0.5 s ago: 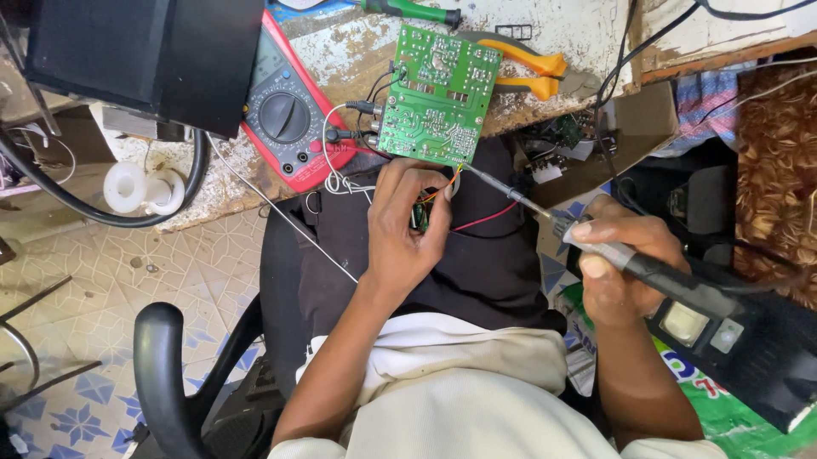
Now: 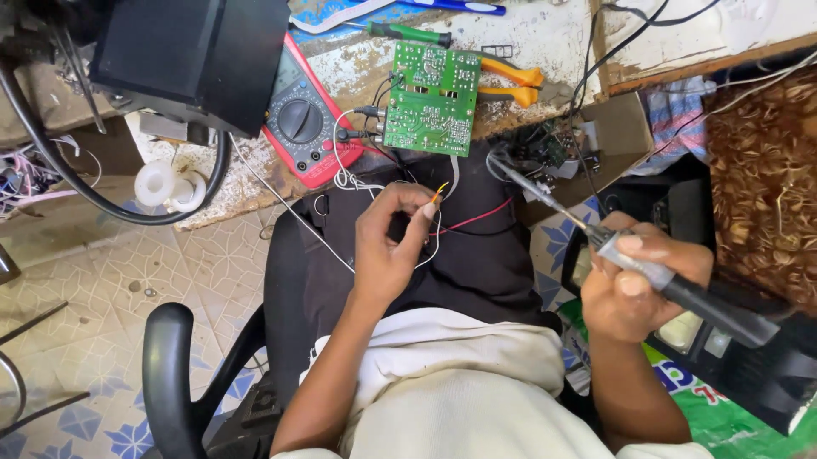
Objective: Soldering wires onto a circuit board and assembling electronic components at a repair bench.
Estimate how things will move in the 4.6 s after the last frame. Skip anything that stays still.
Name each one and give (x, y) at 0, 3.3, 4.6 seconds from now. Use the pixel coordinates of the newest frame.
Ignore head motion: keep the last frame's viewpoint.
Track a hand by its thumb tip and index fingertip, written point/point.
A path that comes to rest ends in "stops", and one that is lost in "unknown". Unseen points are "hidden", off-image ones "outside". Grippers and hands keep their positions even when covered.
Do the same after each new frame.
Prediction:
soldering iron with grey and black handle: (619, 250) (241, 307) (307, 267)
left hand: (430, 205)/(432, 209) (266, 347)/(312, 337) (344, 281)/(357, 264)
right hand: (628, 274)/(643, 254) outside (574, 361)/(536, 390)

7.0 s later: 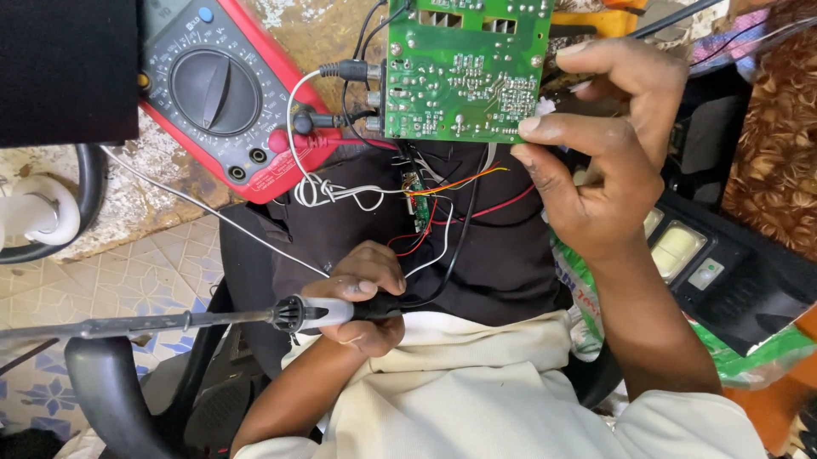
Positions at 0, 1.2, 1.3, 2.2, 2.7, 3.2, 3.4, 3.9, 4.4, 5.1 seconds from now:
soldering iron with grey and black handle: (300, 312) (301, 310) (301, 310) (302, 300) (301, 295) stops
left hand: (351, 332)/(362, 292) (350, 329)/(362, 288) (353, 328)/(362, 289) (345, 320)/(362, 276) (341, 318)/(358, 271) (345, 320)/(354, 273) (346, 319)/(355, 272) (354, 317)/(353, 272) (346, 314)/(353, 270) (343, 309)/(351, 271)
right hand: (524, 144)/(528, 125) (535, 142)/(535, 122) (533, 142)/(537, 120) (580, 204)/(593, 162) (506, 166)/(545, 132) (513, 160)/(536, 129) (508, 151)/(532, 124) (510, 138)/(536, 120) stops

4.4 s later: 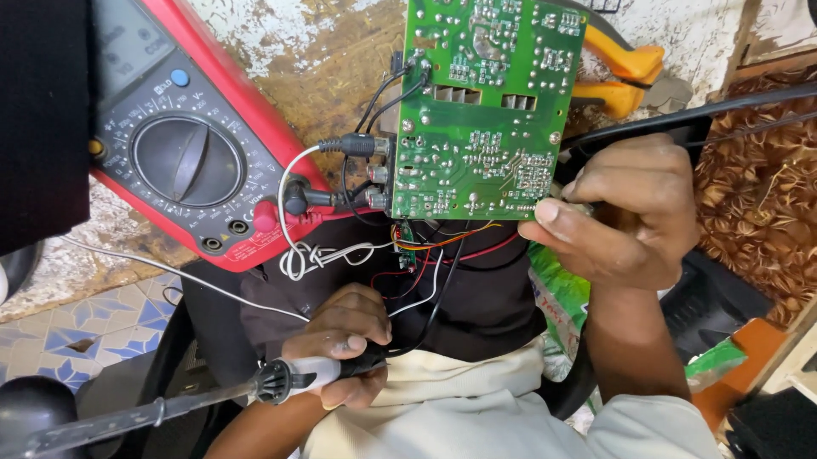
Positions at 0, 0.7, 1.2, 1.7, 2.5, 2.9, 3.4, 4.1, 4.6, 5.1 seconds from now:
left hand: (339, 400)/(345, 346) (336, 394)/(343, 347) (330, 397)/(344, 345) (332, 397)/(344, 345) (332, 395)/(345, 344) (333, 395)/(351, 342) (338, 387)/(349, 343) (337, 392)/(351, 342) (336, 393)/(347, 344) (352, 362)/(351, 345)
right hand: (522, 208)/(552, 204) (525, 217)/(548, 206) (523, 224)/(547, 205) (525, 226)/(549, 206) (528, 222)/(554, 206) (531, 222)/(557, 205) (534, 222)/(554, 200) (529, 222)/(554, 197) (538, 217)/(564, 198) (540, 228)/(559, 197)

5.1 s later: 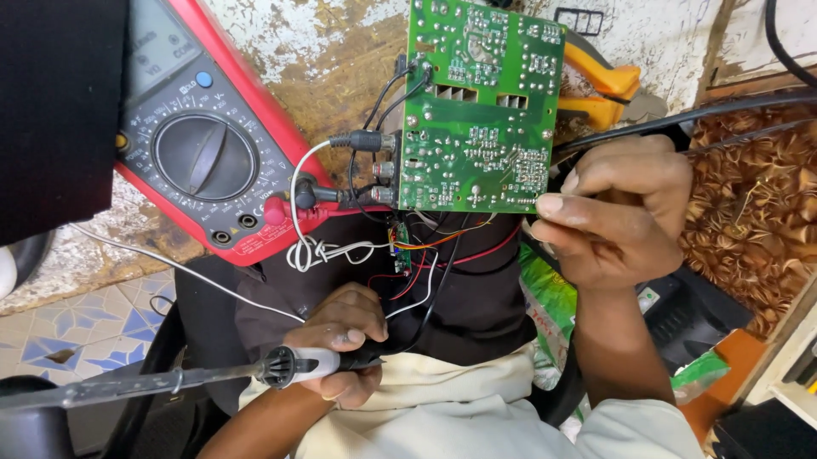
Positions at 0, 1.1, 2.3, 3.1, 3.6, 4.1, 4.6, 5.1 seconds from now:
soldering iron with grey and black handle: (288, 366) (291, 362) (292, 363) (480, 415) (535, 432) (632, 375) (644, 383) (646, 392)
left hand: (351, 357)/(350, 339) (366, 354)/(355, 335) (366, 355)/(356, 337) outside/(462, 439) outside (431, 330)/(411, 314) (413, 369)/(422, 353) (414, 347)/(427, 333)
right hand: (532, 226)/(549, 196) (571, 233)/(541, 192) (582, 238)/(550, 194) (495, 447)/outside (525, 434)/(521, 456) (575, 398)/(614, 393) (583, 432)/(626, 401) (591, 444)/(630, 411)

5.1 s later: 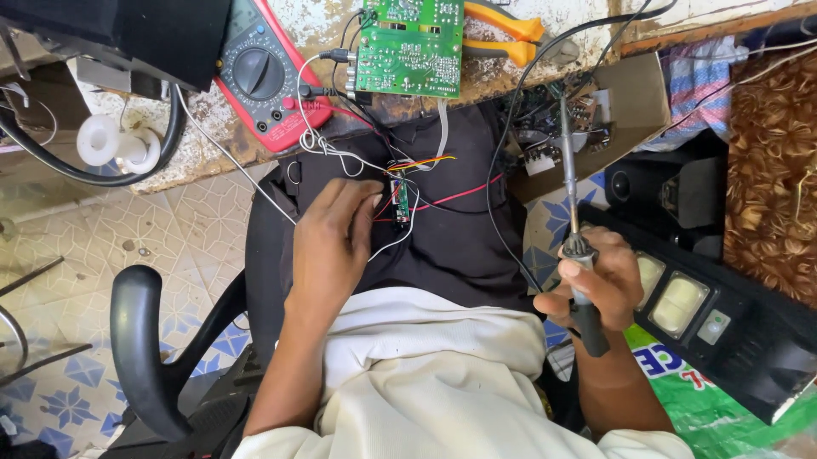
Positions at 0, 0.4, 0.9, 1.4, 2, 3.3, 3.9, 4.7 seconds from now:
soldering iron with grey and black handle: (578, 254) (577, 256) (576, 257) (582, 265) (580, 263) (581, 258) (579, 262) (586, 283)
grey ribbon cable with frayed end: (443, 131) (443, 131) (443, 131) (443, 131) (443, 131) (443, 131) (443, 131) (459, 143)
left hand: (375, 197)/(384, 188) (409, 179)/(410, 165) (403, 210)/(385, 187) (448, 178)/(430, 159) (458, 152)/(445, 149) (378, 160)/(395, 152) (388, 166)/(406, 159) (470, 155)/(470, 163)
right hand: (537, 310)/(567, 274) (539, 310)/(570, 277) (536, 310)/(567, 279) (542, 318)/(572, 289) (541, 315)/(569, 288) (543, 314)/(569, 282) (541, 317)/(566, 284) (541, 335)/(567, 308)

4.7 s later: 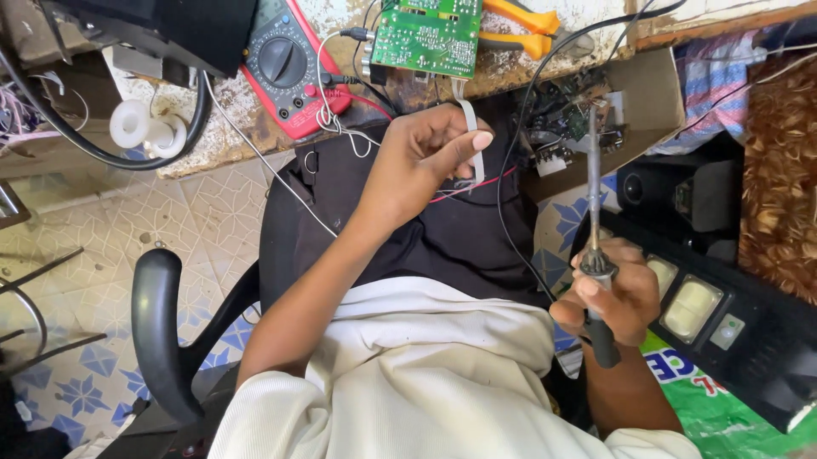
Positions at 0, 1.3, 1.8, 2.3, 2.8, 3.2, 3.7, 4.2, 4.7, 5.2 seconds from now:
grey ribbon cable with frayed end: (472, 130) (469, 164) (472, 163) (472, 160) (468, 157) (470, 158) (474, 160) (471, 164) (473, 164) (473, 157)
left hand: (483, 139)/(483, 148) (483, 208)/(491, 188) (482, 199)/(494, 183) (477, 196)/(491, 183) (473, 191)/(486, 184) (474, 195)/(489, 187) (477, 217)/(485, 200) (473, 266)/(479, 261) (478, 252)/(485, 257) (478, 250)/(487, 247)

